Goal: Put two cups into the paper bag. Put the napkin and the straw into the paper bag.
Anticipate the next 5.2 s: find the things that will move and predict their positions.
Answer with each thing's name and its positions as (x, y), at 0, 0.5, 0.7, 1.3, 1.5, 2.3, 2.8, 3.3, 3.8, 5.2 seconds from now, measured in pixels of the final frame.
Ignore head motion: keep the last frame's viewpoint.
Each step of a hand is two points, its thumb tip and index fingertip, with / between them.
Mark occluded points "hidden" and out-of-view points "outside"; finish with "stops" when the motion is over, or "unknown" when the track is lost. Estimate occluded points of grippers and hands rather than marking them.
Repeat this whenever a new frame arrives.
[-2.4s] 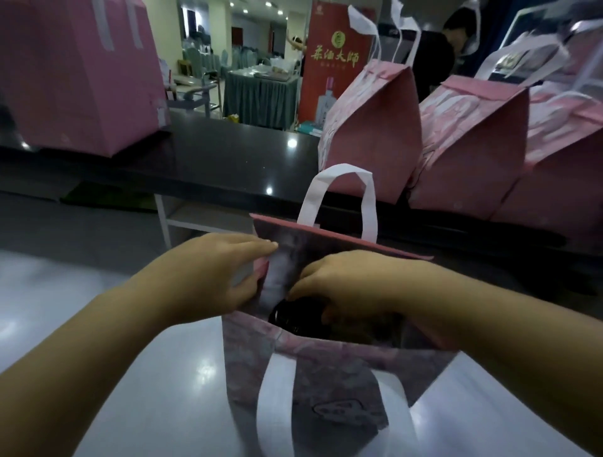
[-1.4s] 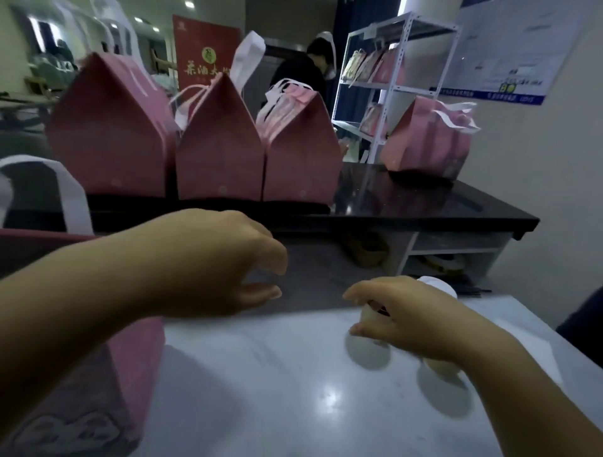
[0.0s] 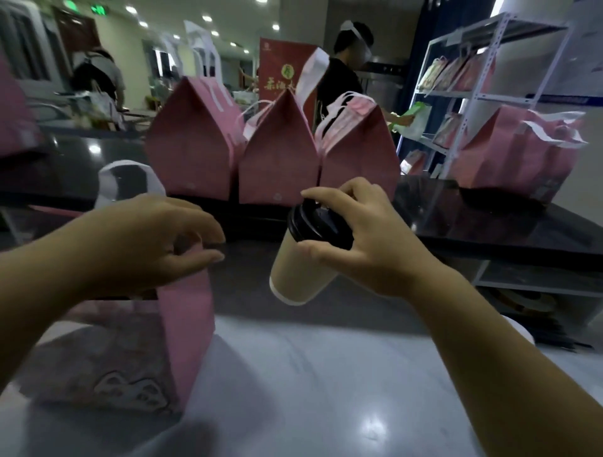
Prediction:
pink cat-print bag with white handles: (122, 335) (122, 335) (122, 335) (121, 349) (115, 349) (91, 343) (71, 317) (71, 317) (71, 317) hidden
paper cup with black lid: (307, 253) (41, 218) (51, 245) (124, 313) (127, 317) (134, 331) (71, 294) hidden hidden hidden
left hand: (230, 256)/(229, 246) (24, 260)/(45, 242) (17, 264)/(45, 244) (35, 299)/(60, 215) (38, 298)/(57, 210) (52, 273)/(68, 208) (34, 256)/(61, 224) (238, 360)/(258, 311) outside/(529, 431) outside/(591, 394)
right hand: (299, 242)/(299, 189) (38, 211)/(62, 152) (37, 247)/(59, 190) (131, 313)/(110, 284) (132, 317)/(113, 290) (137, 332)/(112, 302) (83, 265)/(84, 236) (316, 368)/(313, 312) outside/(597, 441) outside

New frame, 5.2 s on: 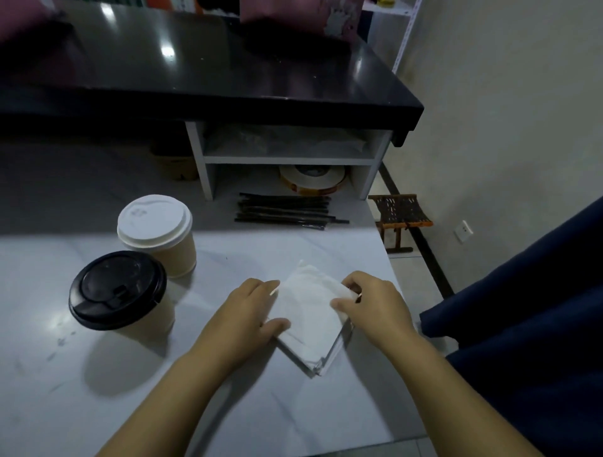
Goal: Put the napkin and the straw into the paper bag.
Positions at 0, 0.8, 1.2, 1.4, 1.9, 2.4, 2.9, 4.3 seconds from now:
white napkin: (311, 313) (303, 319) (301, 327) (302, 328) (289, 303) (276, 275) (276, 280) outside
wrapped black straw: (292, 222) (292, 222) (292, 222) (292, 222) (292, 222) (288, 222) (292, 232) outside
left hand: (290, 317)/(280, 276) (276, 301)/(283, 303) (276, 312)/(282, 308) (278, 314)/(280, 315) (274, 278)/(277, 265) (266, 249)/(261, 226) (265, 254)/(259, 231) outside
right hand: (332, 297)/(341, 287) (337, 280)/(339, 288) (328, 296)/(331, 288) (333, 293)/(341, 294) (322, 263)/(329, 268) (313, 228)/(314, 222) (324, 238)/(319, 233) outside/(0, 183)

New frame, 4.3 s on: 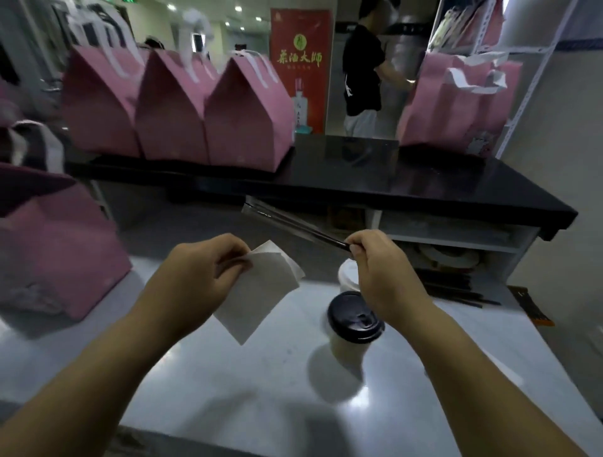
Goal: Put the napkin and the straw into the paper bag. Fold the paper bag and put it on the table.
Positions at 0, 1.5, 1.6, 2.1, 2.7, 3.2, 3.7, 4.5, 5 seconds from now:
pink cat-print bag with white handles: (57, 245) (57, 245) (57, 245) (57, 245) (57, 245) (29, 254) (56, 257) (51, 260) (49, 262)
white napkin: (259, 287) outside outside outside hidden hidden hidden hidden hidden
wrapped black straw: (300, 226) hidden hidden hidden outside outside hidden hidden hidden
left hand: (246, 265)/(250, 259) outside outside outside outside outside outside outside outside
right hand: (356, 242)/(346, 242) (13, 182)/(21, 167) outside/(18, 162) outside outside outside/(12, 189) outside/(14, 204) (6, 215)/(9, 202) (17, 212)/(7, 191)

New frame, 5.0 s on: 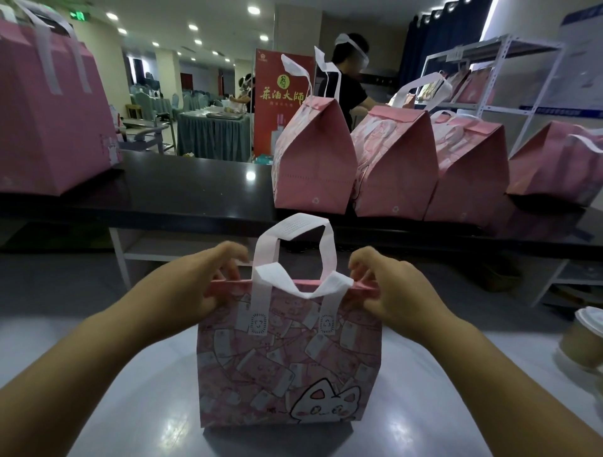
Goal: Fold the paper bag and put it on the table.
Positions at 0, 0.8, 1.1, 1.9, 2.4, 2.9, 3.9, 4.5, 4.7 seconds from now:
pink cat-print bag with white handles: (287, 351) (289, 354) (289, 355) (288, 356) (290, 349) (273, 261) (201, 158) (221, 150) (226, 149)
left hand: (238, 298)/(251, 269) (246, 301)/(258, 285) (282, 301)/(278, 279) (234, 300)/(247, 292) (201, 295)/(225, 284) (181, 216)/(181, 187) (180, 166)/(172, 128) (204, 165)/(195, 131) (208, 162)/(202, 133)
right hand: (344, 299)/(347, 274) (338, 296)/(334, 283) (300, 298)/(306, 280) (351, 298)/(348, 291) (364, 287)/(354, 286) (337, 178)/(336, 176) (201, 125)/(218, 105) (240, 160)/(250, 125) (245, 158)/(257, 129)

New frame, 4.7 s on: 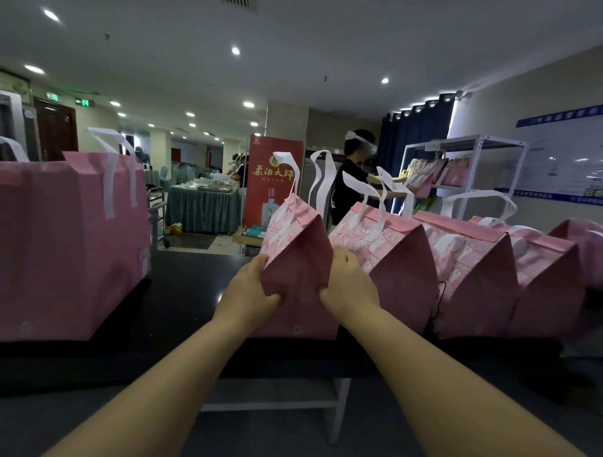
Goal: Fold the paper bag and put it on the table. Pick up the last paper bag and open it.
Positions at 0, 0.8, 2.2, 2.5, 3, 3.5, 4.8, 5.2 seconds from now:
pink cat-print bag with white handles: (71, 247) (71, 247) (78, 305) outside outside outside outside outside
left hand: (280, 291)/(270, 254) (110, 323)/(100, 312) outside outside outside outside outside outside
right hand: (320, 283)/(331, 250) (185, 273)/(201, 249) (110, 196)/(114, 178) (301, 373)/(286, 320) outside outside outside outside

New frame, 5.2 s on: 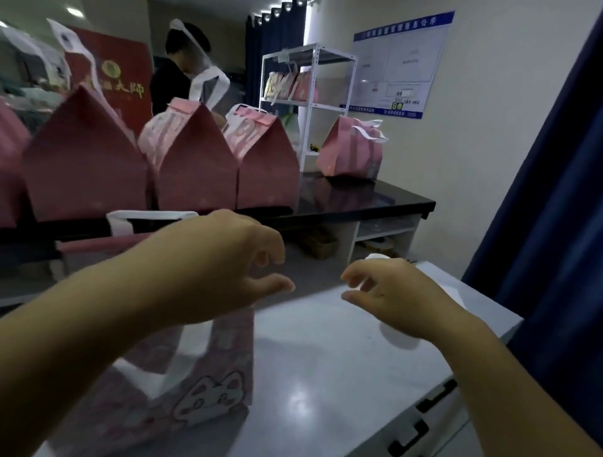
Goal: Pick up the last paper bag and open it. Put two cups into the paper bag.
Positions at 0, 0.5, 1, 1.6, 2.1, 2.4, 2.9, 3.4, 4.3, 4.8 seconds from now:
pink cat-print bag with white handles: (160, 353) (160, 353) (160, 353) (160, 353) (160, 359) (166, 358) (196, 366) (198, 362) (195, 356) (167, 358)
paper cup with black lid: (403, 297) (408, 293) (406, 297) (368, 217) (196, 225) (175, 269) (151, 307) (126, 327) (128, 344) (119, 308)
left hand: (300, 287)/(292, 261) (381, 295)/(368, 279) (378, 304)/(363, 293) (309, 239)/(292, 237) (110, 283)/(128, 256) (82, 297)/(101, 283) (94, 368)/(110, 273) (73, 338)/(93, 252) (72, 321)/(88, 245) (107, 270)/(106, 255)
right hand: (341, 295)/(338, 278) (404, 291)/(406, 271) (398, 290)/(402, 275) (374, 203)/(350, 181) (194, 210)/(188, 177) (182, 289)/(148, 238) (167, 324)/(109, 291) (146, 335)/(89, 312) (156, 336)/(84, 344) (180, 268)/(160, 254)

